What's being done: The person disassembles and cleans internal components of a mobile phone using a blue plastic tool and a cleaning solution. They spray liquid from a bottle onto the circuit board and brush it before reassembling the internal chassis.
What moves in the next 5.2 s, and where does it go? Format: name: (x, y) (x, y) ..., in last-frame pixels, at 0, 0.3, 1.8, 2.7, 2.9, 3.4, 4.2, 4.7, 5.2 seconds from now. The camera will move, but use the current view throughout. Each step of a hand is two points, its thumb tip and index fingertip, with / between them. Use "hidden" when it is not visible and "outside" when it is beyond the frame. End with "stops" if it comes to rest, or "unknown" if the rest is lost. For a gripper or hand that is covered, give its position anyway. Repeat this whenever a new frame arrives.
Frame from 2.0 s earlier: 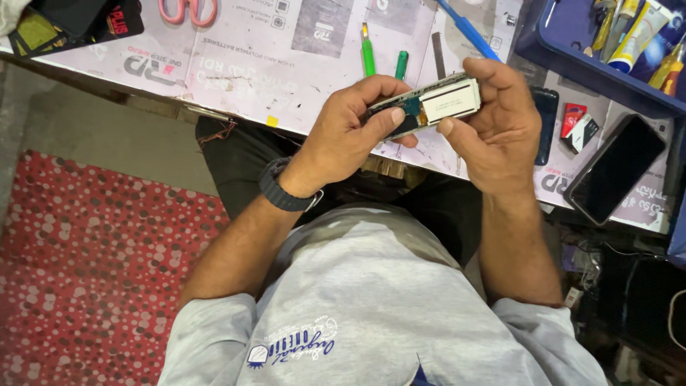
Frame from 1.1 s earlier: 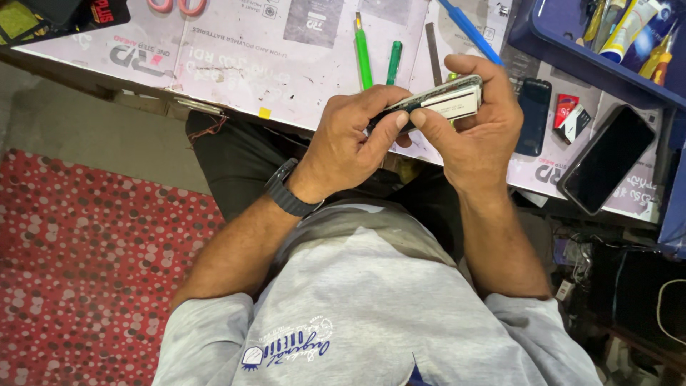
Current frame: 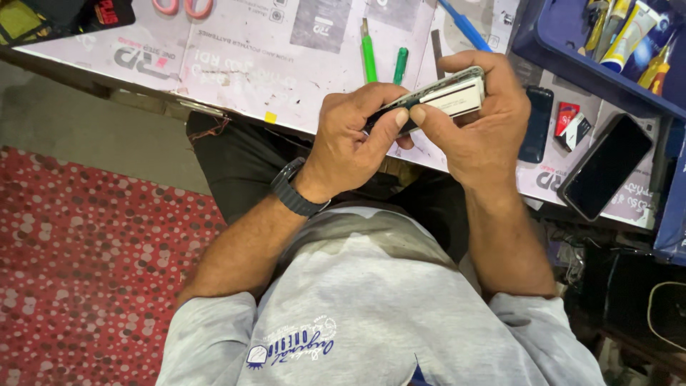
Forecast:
opened keypad phone chassis: (429, 102) (411, 82) (435, 91) (421, 102) (419, 104) (420, 107) (412, 108) (415, 105) (415, 90)
left hand: (404, 110)/(414, 103) (389, 95)/(399, 87) (393, 118)/(420, 88) (415, 99)/(417, 99) (416, 107)/(416, 104) (412, 109)/(409, 107) (407, 101)/(405, 97) (398, 97)/(408, 92) (395, 133)/(392, 61)
right hand: (415, 106)/(452, 65) (422, 105)/(483, 37) (455, 88)/(482, 35) (429, 105)/(442, 70) (425, 108)/(437, 74) (423, 110)/(430, 84) (439, 102)/(426, 74) (433, 98)/(435, 75) (442, 97)/(449, 70)

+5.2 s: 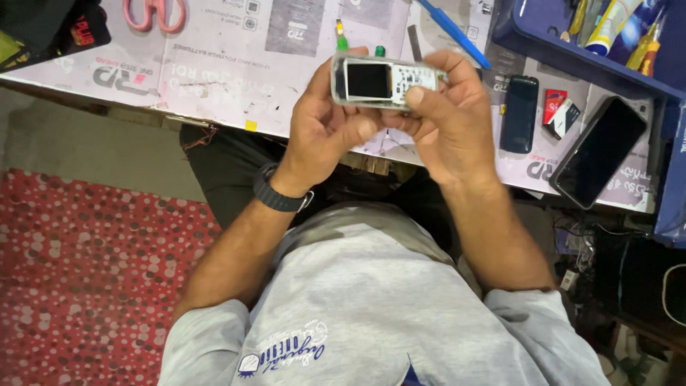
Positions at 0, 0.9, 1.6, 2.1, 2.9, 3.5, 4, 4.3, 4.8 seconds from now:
opened keypad phone chassis: (388, 84) (360, 99) (365, 98) (365, 95) (367, 94) (383, 106) (385, 109) (384, 110) (358, 93)
left hand: (369, 128)/(363, 58) (355, 108)/(375, 68) (359, 117)/(381, 70) (364, 117)/(379, 54) (345, 99)/(378, 58) (376, 103)/(385, 80) (379, 106)/(386, 93) (377, 108)/(383, 95) (343, 91)/(354, 79)
right hand: (416, 89)/(422, 61) (368, 116)/(394, 45) (370, 116)/(385, 42) (372, 106)/(388, 44) (400, 116)/(424, 76) (394, 103)/(397, 83) (394, 107)/(399, 87) (393, 108)/(398, 89) (373, 121)/(378, 91)

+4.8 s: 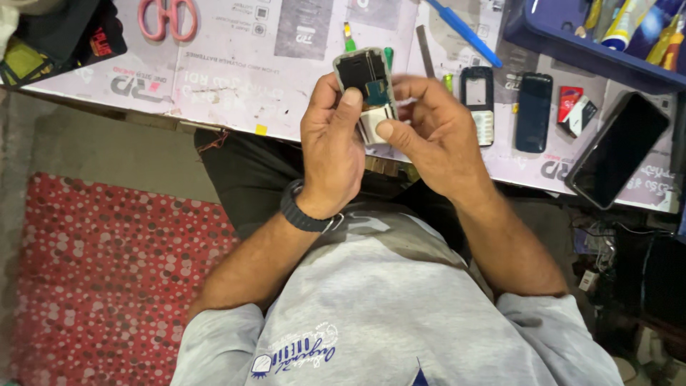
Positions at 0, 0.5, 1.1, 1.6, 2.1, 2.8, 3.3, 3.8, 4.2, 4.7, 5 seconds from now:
opened keypad phone chassis: (369, 96) (386, 141) (377, 165) (370, 170) (371, 167) (372, 171) (373, 163) stops
left hand: (353, 95)/(365, 83) (357, 125)/(365, 114) (363, 149)/(366, 142) (364, 150)/(363, 147) (357, 145)/(363, 141) (359, 147)/(364, 138) (364, 147)/(369, 133) (372, 159)/(371, 136) (376, 159)/(376, 144) (377, 162)/(371, 148) (377, 163)/(366, 153)
right hand: (384, 125)/(389, 94) (402, 153)/(393, 139) (381, 161)/(383, 158) (374, 163)/(382, 160) (373, 158)/(382, 160) (385, 152)/(380, 161) (381, 148)/(391, 158) (390, 146)/(399, 158) (396, 159)/(403, 158) stops

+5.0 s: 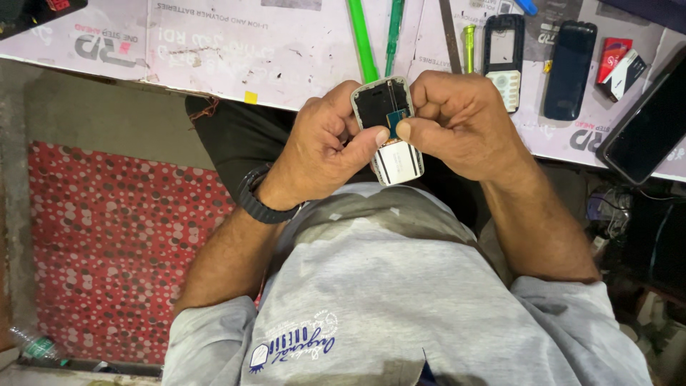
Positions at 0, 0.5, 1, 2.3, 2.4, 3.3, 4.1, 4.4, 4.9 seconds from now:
opened keypad phone chassis: (388, 131) (391, 126) (397, 120) (389, 123) (390, 124) (381, 121) outside outside outside
left hand: (387, 133)/(374, 120) (380, 129)/(385, 116) (381, 127)/(382, 119) (386, 112)/(382, 111) (385, 111)/(383, 109) (385, 99)/(380, 103) outside outside outside
right hand: (404, 127)/(421, 130) (409, 121)/(424, 128) (403, 122)/(400, 112) (407, 105)/(419, 126) (405, 102)/(424, 126) (402, 109)/(407, 121) outside outside outside

